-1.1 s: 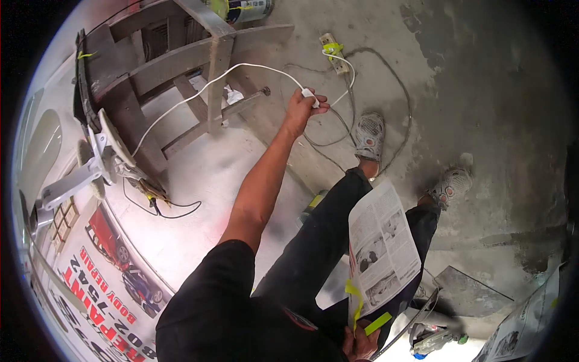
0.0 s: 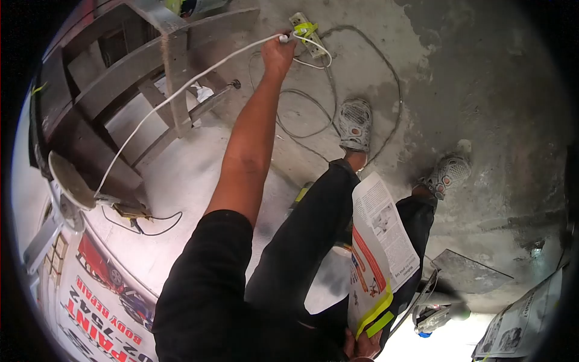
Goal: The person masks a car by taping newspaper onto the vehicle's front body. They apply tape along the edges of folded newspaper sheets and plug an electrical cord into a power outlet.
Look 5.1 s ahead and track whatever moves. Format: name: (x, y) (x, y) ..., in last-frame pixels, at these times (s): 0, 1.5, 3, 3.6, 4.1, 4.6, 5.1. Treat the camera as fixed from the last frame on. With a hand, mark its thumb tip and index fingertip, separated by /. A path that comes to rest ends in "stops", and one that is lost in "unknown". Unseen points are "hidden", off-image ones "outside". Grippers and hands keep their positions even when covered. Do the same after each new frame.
white electrical cord with inline switch: (284, 38) (254, 70) stops
folded newspaper sheet with taped edge: (380, 246) (368, 283) outside hidden outside outside hidden
roll of neon yellow masking tape: (379, 324) (380, 339) outside outside outside outside outside
left hand: (294, 41)/(289, 33) (278, 124)/(267, 113) (271, 311)/(275, 295) (190, 293)/(193, 284) unknown
right hand: (349, 328)/(356, 323) (350, 346)/(352, 338) outside outside outside outside outside

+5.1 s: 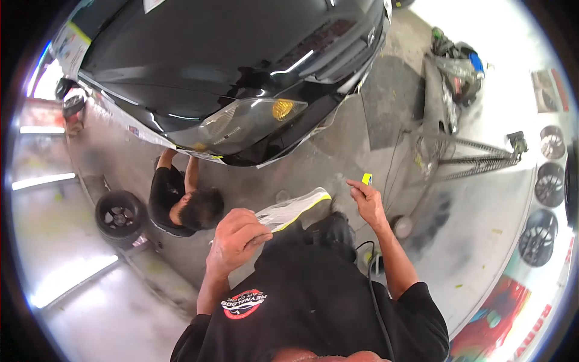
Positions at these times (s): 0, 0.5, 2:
folded newspaper sheet with taped edge: (288, 211) (290, 211) (288, 297)
roll of neon yellow masking tape: (366, 181) (385, 205) (249, 219)
left hand: (272, 237)/(265, 229) (291, 237)/(285, 231) (295, 316)/(289, 321)
right hand: (352, 191)/(350, 181) (372, 211)/(371, 199) (271, 222)/(264, 229)

